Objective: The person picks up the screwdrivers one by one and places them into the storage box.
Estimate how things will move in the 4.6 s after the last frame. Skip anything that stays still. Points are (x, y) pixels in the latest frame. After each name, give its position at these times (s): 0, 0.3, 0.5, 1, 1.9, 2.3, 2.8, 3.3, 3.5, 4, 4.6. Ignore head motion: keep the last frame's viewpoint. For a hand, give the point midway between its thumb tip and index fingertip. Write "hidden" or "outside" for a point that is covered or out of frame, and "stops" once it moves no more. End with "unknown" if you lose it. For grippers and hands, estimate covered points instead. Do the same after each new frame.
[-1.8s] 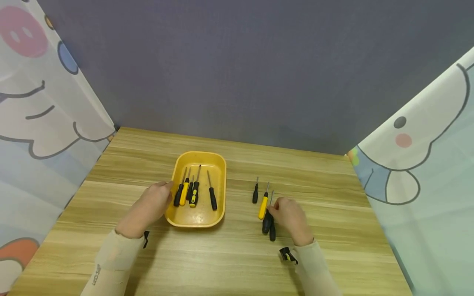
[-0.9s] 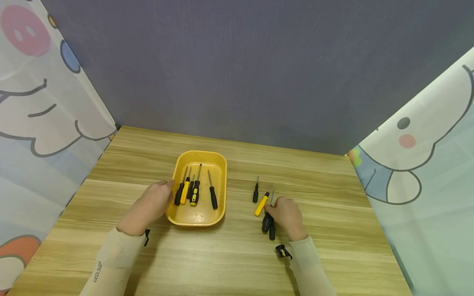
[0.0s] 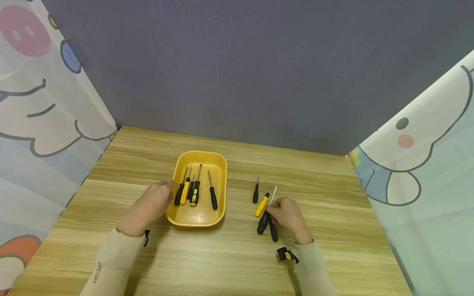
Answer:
large black screwdriver: (265, 218) (261, 216) (257, 213) (236, 196) (202, 191) (206, 194) (208, 190) stops
right hand: (268, 214) (265, 213) (261, 210) (238, 191) (201, 187) (201, 185) (215, 185) (242, 195) (255, 202) (272, 225) (273, 233)

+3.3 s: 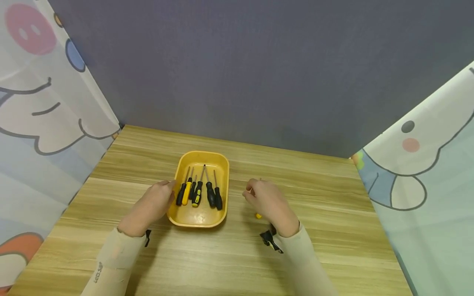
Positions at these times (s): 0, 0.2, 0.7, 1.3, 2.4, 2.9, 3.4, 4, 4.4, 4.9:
slim black screwdriver: (274, 230) (274, 230) (274, 230) (274, 226) (251, 195) (218, 178) (204, 181) (205, 189) stops
right hand: (244, 197) (258, 204) (274, 227) (275, 235) (250, 202) (218, 182) (201, 185) (202, 185) (210, 182) (229, 189)

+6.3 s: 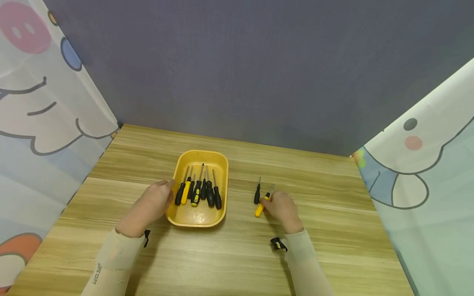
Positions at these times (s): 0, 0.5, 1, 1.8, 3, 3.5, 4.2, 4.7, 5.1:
yellow-handled screwdriver: (263, 204) (265, 204) (266, 204) (248, 190) (193, 181) (190, 187) stops
right hand: (266, 210) (267, 211) (267, 210) (250, 196) (190, 187) (190, 189) (214, 187) (246, 190) (257, 195)

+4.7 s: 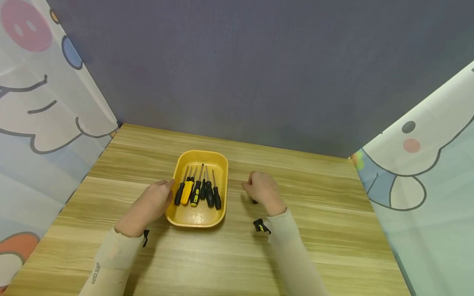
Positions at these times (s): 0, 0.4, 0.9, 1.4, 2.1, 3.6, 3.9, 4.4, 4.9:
small black screwdriver: (255, 201) (255, 201) (257, 193) (257, 192) (256, 193) (233, 178) (222, 176) (205, 173) hidden
right hand: (246, 190) (256, 196) (257, 197) (258, 198) (258, 198) (236, 183) (222, 181) (204, 182) (201, 184)

